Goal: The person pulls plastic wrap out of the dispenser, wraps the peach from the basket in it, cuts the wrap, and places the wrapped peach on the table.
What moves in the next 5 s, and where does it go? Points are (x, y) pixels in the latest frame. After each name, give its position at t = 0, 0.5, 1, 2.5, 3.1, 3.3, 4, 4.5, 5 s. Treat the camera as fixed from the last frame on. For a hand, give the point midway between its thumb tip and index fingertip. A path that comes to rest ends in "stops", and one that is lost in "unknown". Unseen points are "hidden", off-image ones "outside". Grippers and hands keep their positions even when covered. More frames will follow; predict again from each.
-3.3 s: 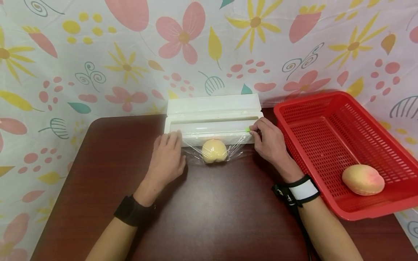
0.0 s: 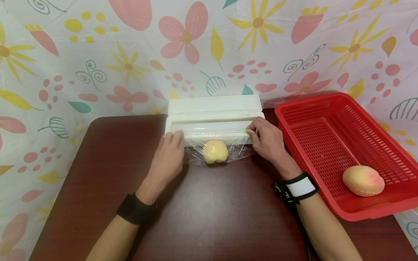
small green slide cutter: (245, 130) (244, 131) (243, 131) (240, 131) (233, 131) stops
left hand: (184, 144) (183, 137) stops
right hand: (255, 130) (254, 130) (253, 130) (248, 131) (243, 131) (242, 131) (240, 132) stops

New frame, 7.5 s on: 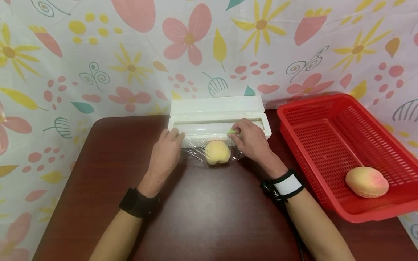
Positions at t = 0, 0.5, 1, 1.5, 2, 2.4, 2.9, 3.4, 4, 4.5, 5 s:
small green slide cutter: (232, 132) (234, 133) (231, 132) (231, 132) (230, 132) (230, 132) (228, 132) (227, 132) (216, 133) (216, 134) (210, 134)
right hand: (238, 133) (240, 135) (240, 135) (239, 135) (239, 135) (238, 135) (238, 134) (237, 135) (229, 136) (227, 137) (222, 137)

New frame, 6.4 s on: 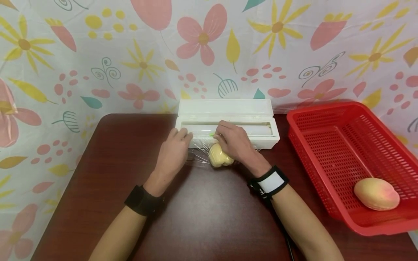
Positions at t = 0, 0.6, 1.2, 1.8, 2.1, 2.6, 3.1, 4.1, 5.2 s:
small green slide cutter: (212, 134) (211, 134) (206, 134) (203, 134) (202, 134) (200, 135) (199, 134) (197, 135) (194, 135)
right hand: (221, 137) (221, 136) (216, 137) (213, 137) (212, 137) (211, 137) (210, 138) (209, 138) (204, 138)

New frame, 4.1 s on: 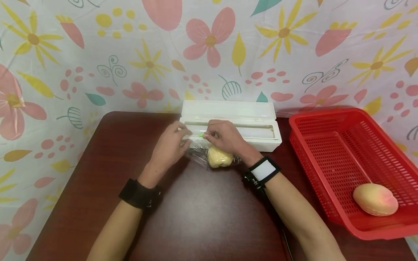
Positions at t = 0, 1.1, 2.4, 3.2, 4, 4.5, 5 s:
small green slide cutter: (201, 135) (197, 135) (194, 135) (189, 135) (185, 134) stops
right hand: (212, 139) (207, 138) (204, 138) (199, 137) (197, 137) (195, 137) (193, 137)

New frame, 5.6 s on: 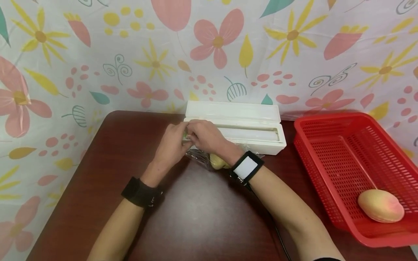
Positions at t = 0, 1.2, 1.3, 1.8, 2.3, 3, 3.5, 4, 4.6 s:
sheet of clear plastic wrap: (208, 159) (208, 159) (208, 159) (208, 159) (208, 159) (227, 157) (227, 156) (228, 157) (229, 159)
left hand: (199, 134) (200, 136) (200, 136) (201, 136) (208, 138) (208, 140) (208, 140) (221, 145) (223, 151)
right hand: (197, 138) (239, 134) (242, 134) (244, 138) (241, 141) (241, 141) (243, 144) (237, 148) (236, 153)

